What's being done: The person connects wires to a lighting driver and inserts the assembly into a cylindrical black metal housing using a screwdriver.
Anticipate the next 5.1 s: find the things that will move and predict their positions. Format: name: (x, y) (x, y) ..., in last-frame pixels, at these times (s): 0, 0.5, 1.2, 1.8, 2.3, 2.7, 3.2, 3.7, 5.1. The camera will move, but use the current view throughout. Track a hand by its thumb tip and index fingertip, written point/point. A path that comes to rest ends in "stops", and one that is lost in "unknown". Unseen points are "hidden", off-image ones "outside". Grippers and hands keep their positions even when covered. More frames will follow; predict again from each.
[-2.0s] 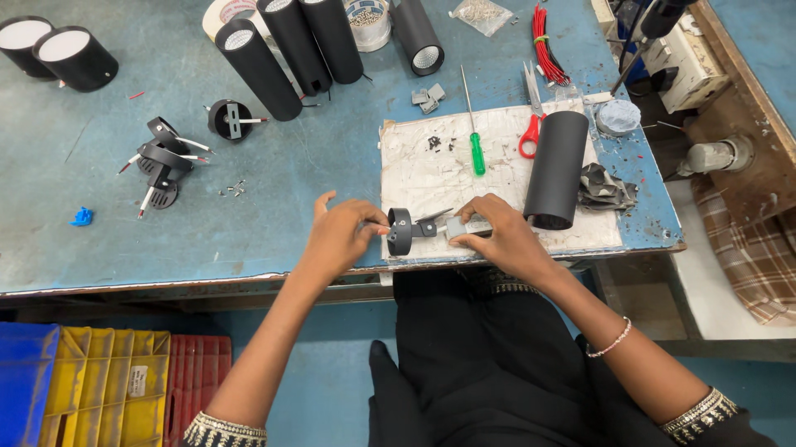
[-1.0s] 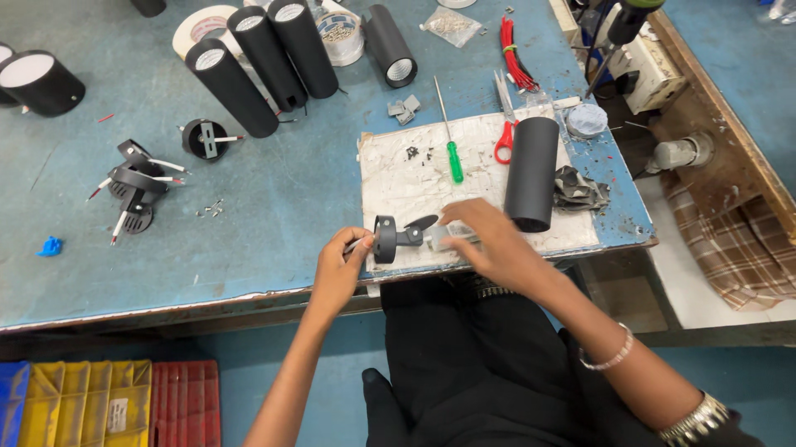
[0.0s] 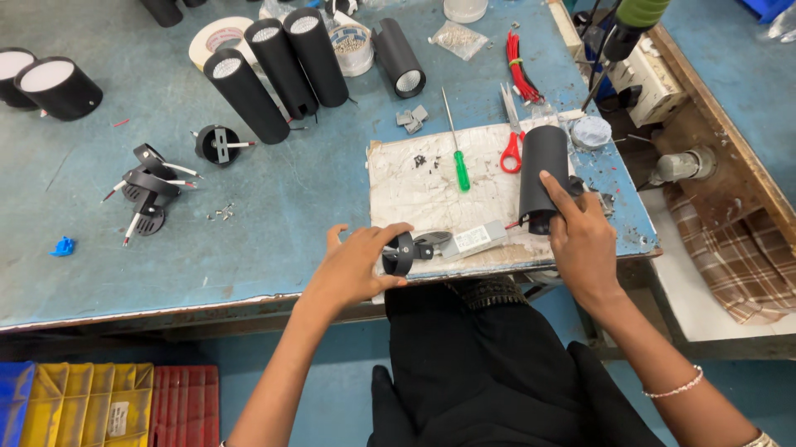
black cylindrical housing: (544, 178) (512, 89) outside (475, 14) (483, 62) stops
black mounting bracket with wire: (404, 252) (353, 110) outside (433, 8) (432, 47) stops
white lighting driver: (474, 240) (440, 112) (453, 6) (459, 25) stops
white lighting driver: hidden hidden hidden hidden hidden (389, 19) (366, 4) (379, 13) (525, 124)
left hand: (402, 291)/(404, 220) (377, 165)/(351, 121) (447, 32)/outside (439, 42)/outside (386, 119)/(383, 116) (404, 150)/(401, 146) (374, 127)/(372, 123) (371, 119)/(368, 114) (279, 94)/(257, 85)
right hand: (558, 218)/(545, 174) (541, 94)/(529, 63) (488, 48)/(478, 14) (478, 82)/(476, 33) (433, 50)/(431, 35) (403, 44)/(394, 11) (366, 24)/(368, 0) (368, 15)/(380, 2) (529, 139)/(519, 138)

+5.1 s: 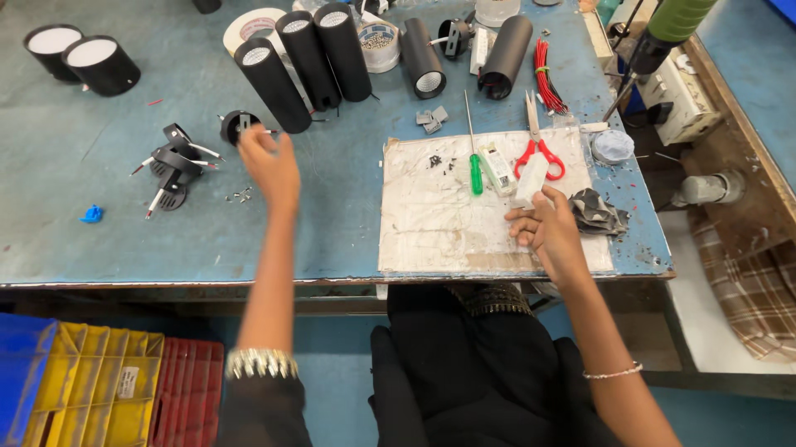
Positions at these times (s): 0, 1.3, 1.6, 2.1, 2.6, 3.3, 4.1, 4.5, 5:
black cylindrical housing: (272, 84) (392, 315) (394, 320) (398, 332) (399, 325) (403, 296) (409, 266) (398, 273) (398, 273)
white lighting driver: (531, 179) (529, 287) (523, 289) (522, 289) (527, 281) (527, 281) (527, 281) (527, 281) (513, 283)
left hand: (285, 138)/(265, 129) (352, 299)/(380, 288) (358, 293)/(390, 292) (365, 297)/(392, 293) (367, 287)/(371, 286) (411, 262)/(359, 229) (426, 270)/(431, 193) (428, 299)/(435, 256) (435, 306)/(438, 297)
right hand: (536, 194)/(525, 191) (567, 294)/(551, 309) (548, 295)/(549, 333) (539, 296)/(550, 280) (510, 341)/(535, 315) (480, 335)/(474, 325) (439, 307)/(437, 302) (440, 308)/(439, 303) (511, 289)/(518, 258)

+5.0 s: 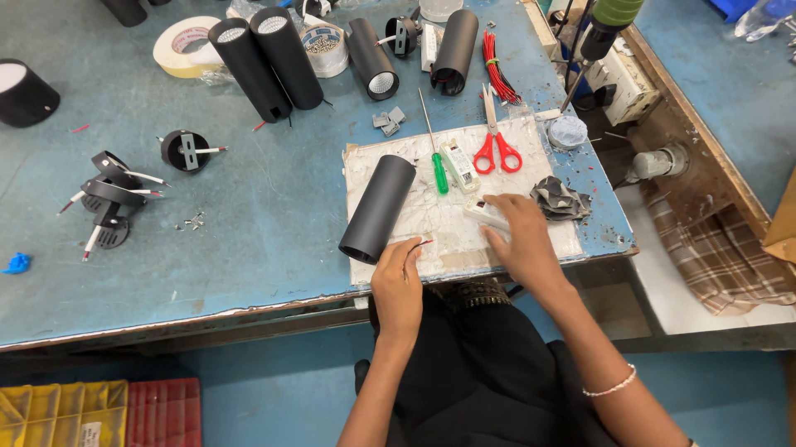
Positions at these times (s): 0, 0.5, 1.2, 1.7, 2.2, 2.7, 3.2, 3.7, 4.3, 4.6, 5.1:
white lighting driver: (488, 216) (454, 244) (454, 244) (459, 261) stops
green-handled screwdriver: (437, 159) (437, 159) (646, 103) (483, 253) (605, 243) (546, 242) (526, 244) (518, 238) (513, 237) (537, 234) (529, 231)
left hand: (414, 249)/(417, 240) (413, 248)/(418, 241) (415, 251)/(419, 244) (432, 267)/(430, 260) (434, 273)/(431, 265) (434, 274)/(432, 268) (434, 272)/(432, 267) (438, 274)/(434, 268) (440, 270)/(434, 265) (431, 264)/(431, 258) (429, 260)/(427, 252)
right hand: (487, 228)/(493, 197) (432, 197)/(446, 178) (605, 115)/(604, 109) (466, 276)/(463, 247) (723, 222)/(645, 261) (620, 204)/(583, 262) (589, 200)/(567, 260) (566, 191)/(557, 250) (556, 190)/(551, 248) (598, 189)/(575, 246) (587, 183)/(569, 241)

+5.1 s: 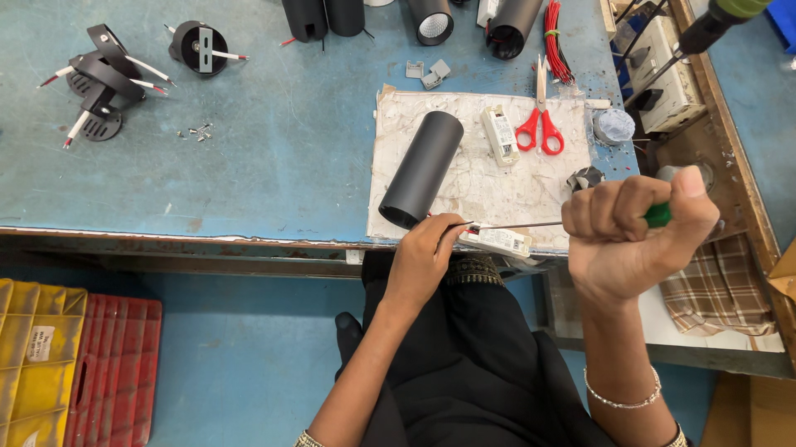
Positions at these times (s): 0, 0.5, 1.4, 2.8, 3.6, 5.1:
green-handled screwdriver: (609, 220) (596, 206) (607, 208) (622, 214) (672, 190) (538, 125)
right hand: (706, 180)/(643, 240) (682, 160)/(630, 223) (691, 158)/(637, 224) (691, 159)/(640, 226) (745, 170)/(686, 200) (526, 135)/(529, 116)

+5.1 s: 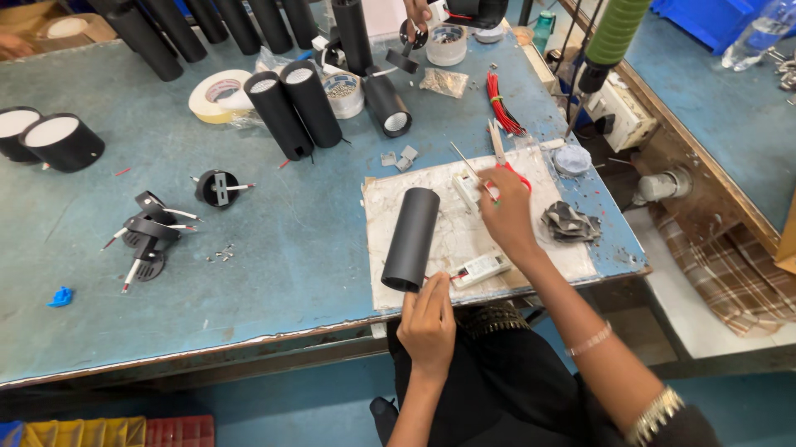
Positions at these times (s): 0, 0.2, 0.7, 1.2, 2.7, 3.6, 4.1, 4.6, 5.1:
white lighting driver: (480, 269) (480, 269) (480, 269) (480, 269) (467, 280) (464, 280) (465, 280) (469, 282) (473, 277)
green-handled screwdriver: (485, 184) (487, 188) (492, 199) (497, 210) stops
small grey terminal cap: (409, 154) (409, 154) (414, 143) (449, 183) (460, 276) stops
left hand: (442, 285)/(442, 275) (442, 285)/(442, 275) (442, 286)/(440, 275) (444, 285)/(442, 276) (439, 288)/(437, 278) (443, 289)/(440, 274) (452, 291)/(445, 271) (442, 295)/(446, 283) (432, 307)/(435, 287)
right hand: (484, 191)/(481, 177) (422, 151)/(416, 140) (411, 147)/(415, 139) (444, 190)/(450, 176) (466, 292)/(450, 267) (467, 299)/(457, 276) (469, 294)/(461, 269) (467, 292)/(459, 277) (467, 283)/(459, 264)

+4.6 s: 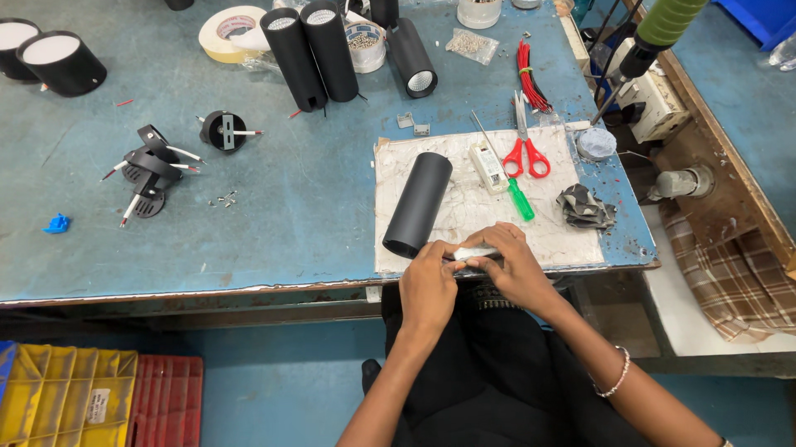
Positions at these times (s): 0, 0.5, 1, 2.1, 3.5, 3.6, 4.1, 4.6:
black cylindrical housing: (417, 205) (417, 205) (418, 202) (514, 207) (518, 221) stops
white lighting driver: (476, 253) (481, 248) (484, 249) (534, 302) (410, 223) stops
small grey terminal cap: (461, 255) (463, 249) (464, 246) (516, 281) (431, 218) stops
black mounting bracket with wire: (224, 130) (224, 130) (224, 130) (224, 130) (223, 128) (223, 127) (360, 218) (423, 308)
left hand: (447, 263)/(453, 251) (436, 273)/(442, 254) (427, 247)/(382, 211) (479, 278)/(438, 184) (236, 132)/(189, 110) (228, 131)/(201, 111) (325, 248)/(343, 217) (396, 332)/(410, 299)
right hand: (472, 264)/(466, 248) (474, 254)/(467, 235) (470, 240)/(464, 244) (514, 256)/(532, 178) (523, 258)/(528, 225) (529, 261)/(534, 237) (492, 260)/(485, 232) (502, 267)/(489, 260)

